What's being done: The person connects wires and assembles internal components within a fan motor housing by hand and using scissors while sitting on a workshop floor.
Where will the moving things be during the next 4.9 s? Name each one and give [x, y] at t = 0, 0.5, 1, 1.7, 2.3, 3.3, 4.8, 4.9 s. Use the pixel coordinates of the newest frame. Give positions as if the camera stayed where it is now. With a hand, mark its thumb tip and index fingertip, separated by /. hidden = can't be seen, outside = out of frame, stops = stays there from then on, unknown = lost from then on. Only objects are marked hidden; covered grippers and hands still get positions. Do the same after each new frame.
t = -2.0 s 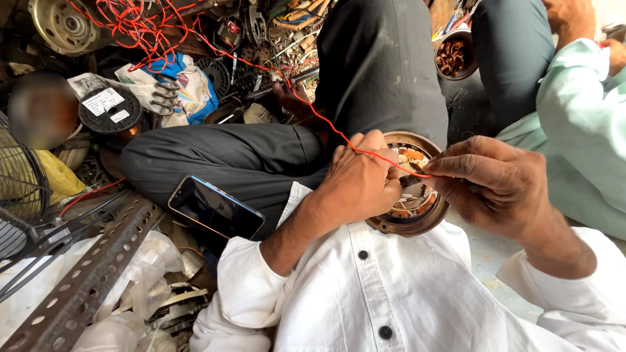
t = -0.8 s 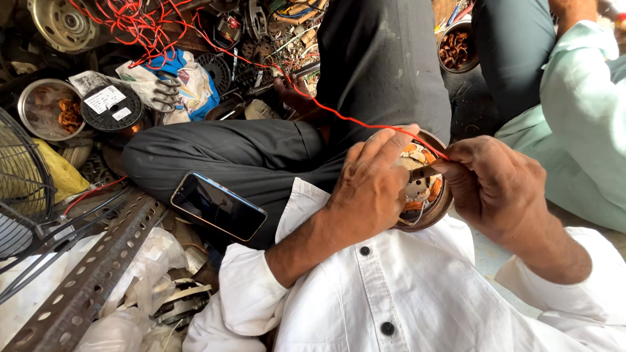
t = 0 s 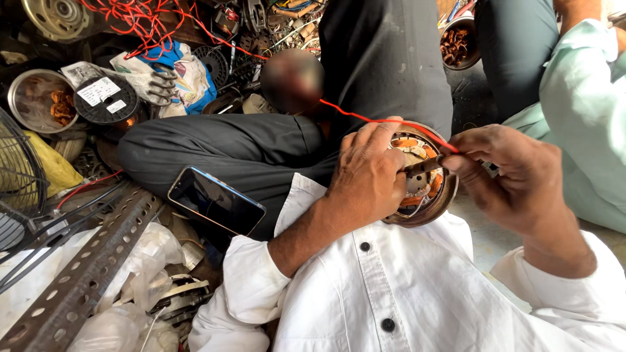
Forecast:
round fan motor housing with copper windings: [411, 175] [367, 173] [347, 181] [351, 173] [410, 157] [430, 136] [393, 146] [393, 146]
orange-handled scissors: hidden hidden hidden hidden outside hidden [327, 150] [330, 148]
long red wire: [331, 106] [348, 78] [276, 131] [277, 112] [304, 77] [361, 48] [321, 64] [321, 64]
left hand: [399, 174]/[394, 168] [397, 161]/[390, 157] [403, 159]/[392, 152] [386, 173]/[362, 129] outside outside [317, 179]/[324, 116] [317, 174]/[335, 122]
right hand: [447, 157]/[457, 148] [518, 116]/[504, 122] [426, 143]/[419, 137] [445, 136]/[431, 126] [448, 118]/[430, 128] [445, 127]/[428, 138] [435, 111]/[417, 88] [444, 104]/[434, 86]

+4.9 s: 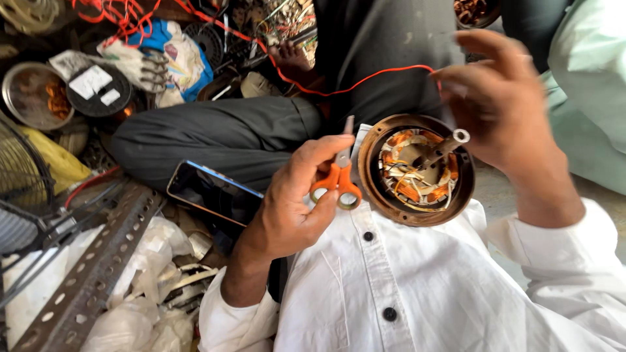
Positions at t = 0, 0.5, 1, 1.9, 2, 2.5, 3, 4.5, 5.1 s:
round fan motor housing with copper windings: [417, 170] [417, 170] [417, 170] [415, 157] [417, 158] [415, 157] [415, 158] [398, 149] [400, 155]
orange-handled scissors: [340, 170] [442, 152] [456, 134] [403, 157] [411, 153] [411, 146] [411, 145] [356, 183] [364, 158]
left hand: [330, 191]/[343, 139] [419, 191]/[428, 145] [427, 164]/[442, 116] [387, 167]/[376, 177] [399, 165]/[387, 168] [396, 162]/[384, 164] [398, 156]/[389, 161] [365, 158]/[383, 119] [388, 143]/[382, 125]
right hand: [460, 96]/[447, 80] [434, 189]/[434, 144] [482, 155]/[488, 116] [452, 147]/[444, 126] [453, 146]/[443, 126] [447, 144]/[445, 126] [439, 148]/[438, 130] [441, 136]/[443, 106] [452, 119]/[453, 102]

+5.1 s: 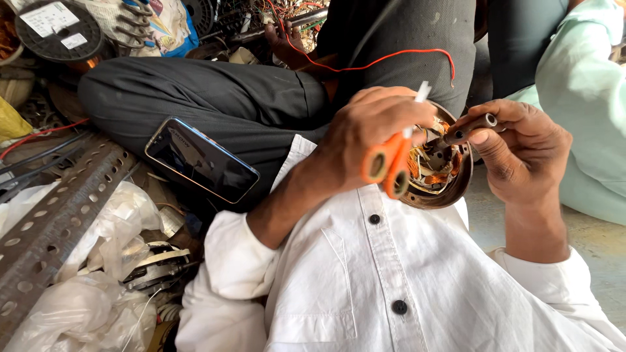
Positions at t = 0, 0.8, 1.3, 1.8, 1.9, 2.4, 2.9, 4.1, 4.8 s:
round fan motor housing with copper windings: [425, 154] [428, 152] [433, 155] [440, 158] [438, 159] [445, 159] [437, 160] stops
orange-handled scissors: [399, 149] [421, 163] [407, 149] [445, 146] [451, 150] [460, 140] [467, 159] [474, 143] [479, 132]
left hand: [417, 141]/[421, 120] [446, 154]/[433, 145] [432, 141]/[450, 119] [466, 169]/[464, 152] [471, 172]/[471, 149] [455, 147]/[455, 131] [458, 170]/[469, 152] [469, 153]/[466, 141] [479, 139]/[473, 133]
right hand: [474, 131]/[476, 115] [484, 129]/[480, 113] [482, 135]/[478, 118] [456, 172]/[473, 157] [448, 169]/[465, 155] [477, 159]/[485, 126] [451, 154]/[457, 136] [457, 156]/[460, 142] [455, 158]/[459, 136]

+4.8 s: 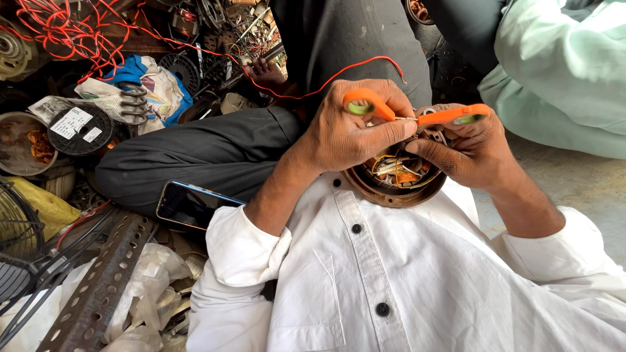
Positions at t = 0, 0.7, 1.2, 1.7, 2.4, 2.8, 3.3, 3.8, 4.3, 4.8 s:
round fan motor housing with copper windings: [396, 157] [383, 159] [385, 155] [377, 154] [390, 157] [395, 160] [399, 161] [397, 157] [398, 160] [399, 162]
orange-handled scissors: [411, 120] [397, 109] outside hidden hidden hidden hidden hidden hidden hidden
left hand: [411, 127]/[407, 122] [398, 109]/[396, 113] outside outside [387, 190]/[398, 178] [392, 195]/[391, 191] [381, 170]/[394, 159] [385, 174]/[396, 163] stops
right hand: [410, 146]/[407, 124] [409, 136]/[421, 133] [412, 132]/[423, 128] [406, 138]/[419, 129] [409, 150]/[415, 135] [410, 155]/[417, 138] [415, 155]/[416, 139] [421, 157]/[411, 139] [435, 159]/[414, 136] [428, 166]/[408, 155]

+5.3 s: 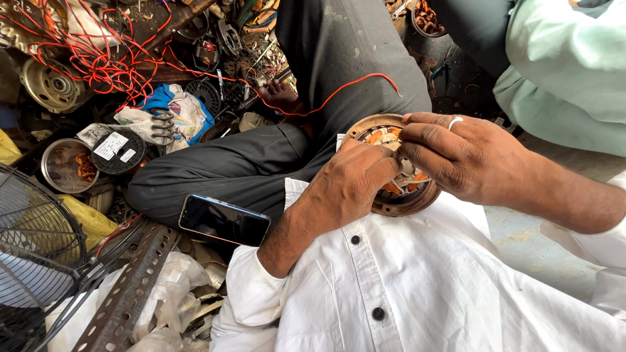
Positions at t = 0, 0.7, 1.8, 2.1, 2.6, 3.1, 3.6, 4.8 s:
left hand: [388, 178]/[399, 168] [376, 163]/[378, 152] [399, 180]/[396, 176] [393, 170]/[390, 170] [391, 162]/[387, 140] [383, 170]/[386, 141] [393, 181]/[395, 140] [392, 175]/[391, 141]
right hand: [421, 164]/[401, 145] [424, 168]/[400, 154] [421, 163]/[396, 148] [425, 168]/[397, 142] [435, 168]/[421, 137] [424, 182]/[426, 163] [416, 187]/[421, 173] [412, 189]/[408, 181]

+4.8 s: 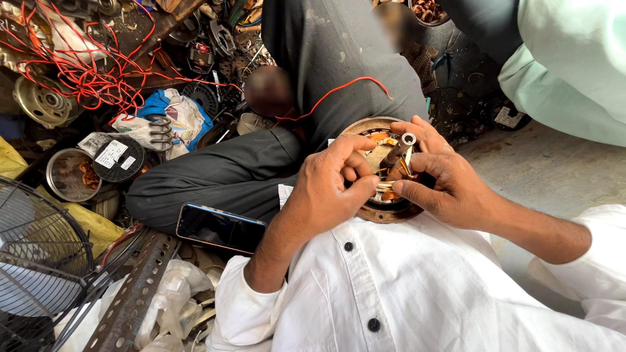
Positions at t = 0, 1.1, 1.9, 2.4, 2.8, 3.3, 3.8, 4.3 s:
left hand: [374, 179]/[371, 144] [373, 177]/[376, 154] [389, 160]/[387, 151] [376, 167]/[373, 158] [398, 160]/[395, 148] [399, 161]/[395, 148] [382, 162]/[374, 155] [383, 163]/[376, 158]
right hand: [396, 191]/[393, 183] [405, 204]/[408, 194] [394, 166]/[402, 152] [405, 160]/[413, 148] [407, 161]/[409, 147] [401, 151]/[406, 144] [412, 147]/[416, 141] [419, 157]/[421, 148]

